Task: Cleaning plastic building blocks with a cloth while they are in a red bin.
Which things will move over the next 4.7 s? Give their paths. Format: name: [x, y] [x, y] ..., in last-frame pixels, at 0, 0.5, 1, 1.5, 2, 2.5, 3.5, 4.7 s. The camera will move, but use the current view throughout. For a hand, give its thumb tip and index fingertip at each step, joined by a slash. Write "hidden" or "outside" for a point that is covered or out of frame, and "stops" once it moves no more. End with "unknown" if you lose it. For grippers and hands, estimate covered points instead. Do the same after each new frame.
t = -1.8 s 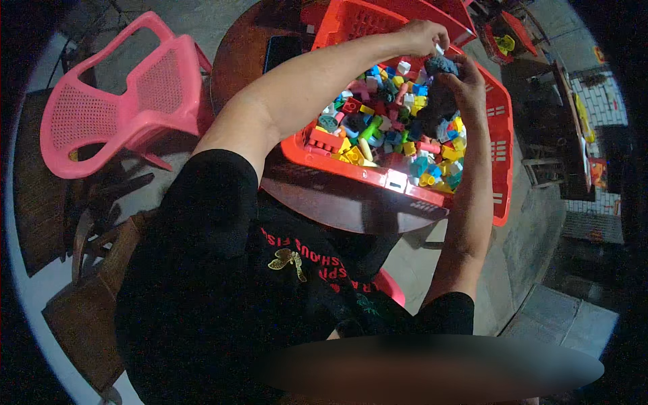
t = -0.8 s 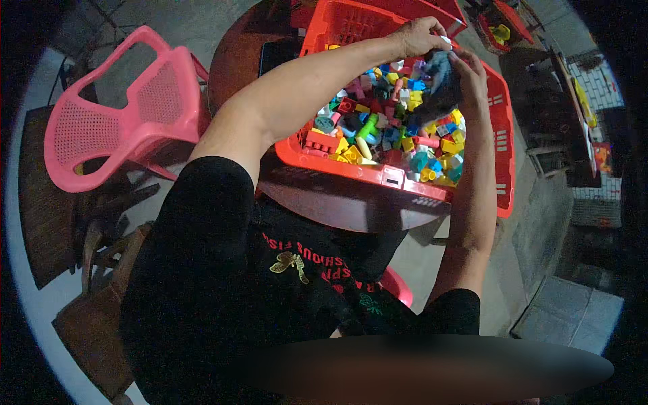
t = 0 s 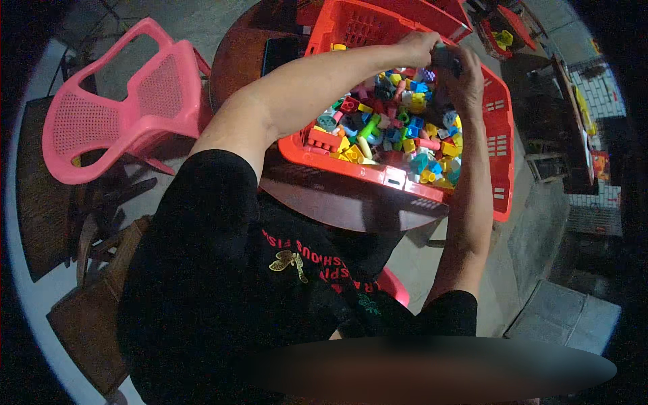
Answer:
dark blue-gray cloth: [442, 77] [442, 85] [452, 85] [441, 88] [447, 89] [441, 108] [438, 80] [446, 94]
small white block: [456, 40] [450, 35] [450, 52] [444, 43] [448, 49] hidden hidden hidden
left hand: [427, 60]/[438, 44] [454, 44]/[452, 36] [441, 64]/[452, 52] [449, 48]/[449, 39] [451, 50]/[451, 45] [408, 88]/[419, 82] [372, 75]/[380, 67] [455, 44]/[453, 43]
right hand: [445, 64]/[453, 46] [458, 61]/[454, 56] [465, 63]/[476, 50] [445, 67]/[445, 55] [463, 62]/[456, 58] [438, 98]/[438, 82] [439, 63]/[446, 49] [460, 67]/[466, 57]

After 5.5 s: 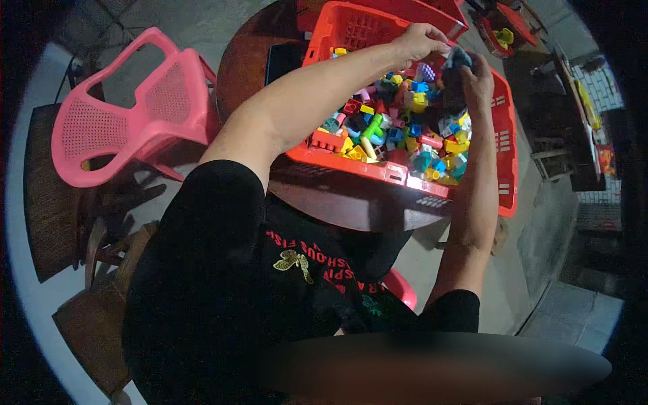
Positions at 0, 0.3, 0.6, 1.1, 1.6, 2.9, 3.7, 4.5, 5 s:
dark blue-gray cloth: [453, 81] [447, 82] [444, 86] [447, 84] [443, 90] [445, 86] [450, 87] [441, 78] [441, 79]
small white block: [448, 52] [448, 49] [448, 47] [436, 30] [465, 54] hidden [452, 51] hidden hidden
left hand: [448, 48]/[448, 41] [438, 65]/[445, 49] [447, 42]/[449, 42] [439, 27]/[441, 30] [464, 62]/[466, 49] [429, 75]/[436, 59] [448, 62]/[452, 50] [443, 23]/[439, 11] [386, 51]/[386, 46]
right hand: [460, 63]/[466, 52] [448, 67]/[450, 51] [449, 64]/[452, 54] [456, 60]/[459, 51] [463, 56]/[456, 49] [452, 63]/[459, 49] [461, 61]/[463, 52] [454, 57]/[454, 51] [454, 59]/[454, 51]

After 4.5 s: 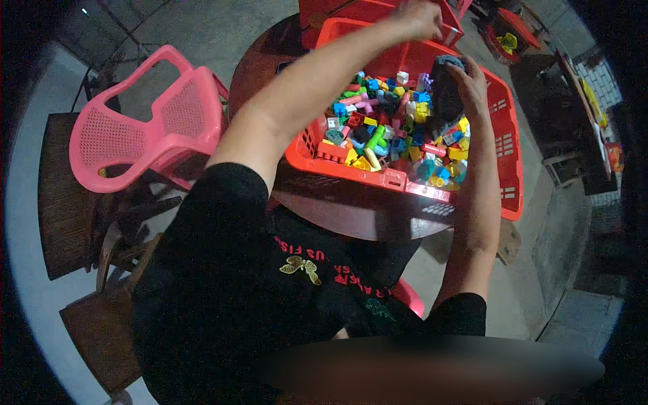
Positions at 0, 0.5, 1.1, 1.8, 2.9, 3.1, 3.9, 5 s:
pink cylindrical block: hidden hidden hidden [447, 65] [449, 46] [452, 35] [457, 54] [441, 46]
left hand: [446, 38]/[441, 26] [395, 67]/[395, 63] [382, 112]/[382, 107] [452, 66]/[452, 74] [448, 61]/[443, 54] [455, 47]/[450, 52] [464, 60]/[461, 62] [454, 55]/[449, 56]

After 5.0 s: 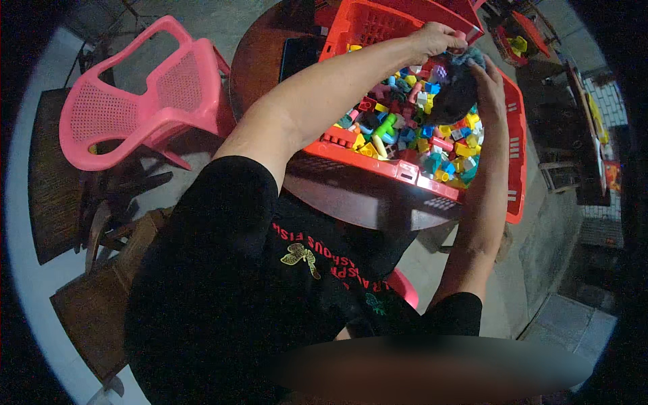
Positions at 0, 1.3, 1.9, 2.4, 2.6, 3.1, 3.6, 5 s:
dark blue-gray cloth: [456, 88] [463, 93] [463, 96] [454, 92] [461, 98] [461, 99] [459, 97] [446, 78]
pink cylindrical block: [459, 38] [464, 48] [459, 46] [447, 33] [454, 48] [457, 43] [452, 51] hidden
small blue block: hidden [444, 58] [439, 62] [443, 56] [444, 66] [454, 61] [437, 76] hidden
left hand: [471, 49]/[466, 49] [465, 46]/[457, 50] [460, 57]/[450, 64] [456, 42]/[457, 54] [461, 57]/[458, 65] [459, 41]/[461, 48] [459, 67]/[457, 73] [357, 63]/[348, 68]
right hand: [477, 63]/[474, 55] [475, 66]/[473, 60] [475, 68]/[476, 61] [462, 70]/[466, 56] [468, 75]/[475, 63] [470, 73]/[477, 66] [467, 77]/[473, 64] [450, 53]/[451, 35]

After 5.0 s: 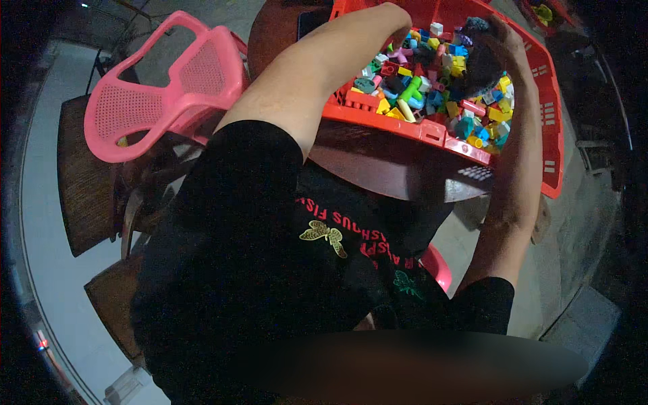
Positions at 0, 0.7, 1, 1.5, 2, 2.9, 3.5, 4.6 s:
dark blue-gray cloth: [480, 59] [497, 84] [491, 77] [496, 75] [493, 75] [493, 73] [494, 69] [489, 72]
small blue block: hidden hidden hidden [504, 35] [499, 34] [509, 42] [501, 37] [484, 28]
small green block: hidden hidden [480, 62] [500, 53] hidden hidden [493, 36] hidden
left hand: [393, 45]/[385, 50] [488, 67]/[490, 69] [486, 59]/[488, 59] [507, 45]/[502, 38] [503, 50]/[501, 33] [502, 45]/[503, 33] [507, 46]/[503, 48] [486, 41]/[492, 29]
right hand: [481, 33]/[480, 17] [503, 56]/[506, 41] [497, 52]/[500, 39] [516, 47]/[514, 39] [509, 49]/[506, 41] [517, 46]/[512, 38] [516, 42]/[516, 37] [501, 49]/[509, 37]

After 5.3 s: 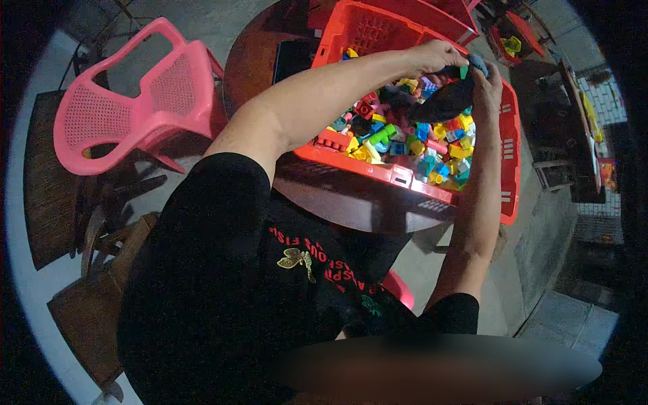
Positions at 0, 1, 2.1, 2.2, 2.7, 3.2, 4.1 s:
small green block: [463, 72] hidden hidden [466, 49] hidden hidden [465, 55]
left hand: [466, 62]/[462, 66] [452, 68]/[450, 60] [461, 51]/[468, 47] [467, 59]/[474, 44] [469, 42]/[460, 36] [474, 55]/[469, 50] [465, 64]/[468, 49]
right hand: [472, 67]/[475, 62] [471, 67]/[472, 55] [474, 64]/[472, 52] [480, 62]/[473, 49] [467, 61]/[462, 51] [475, 67]/[470, 57] [471, 68]/[480, 60]

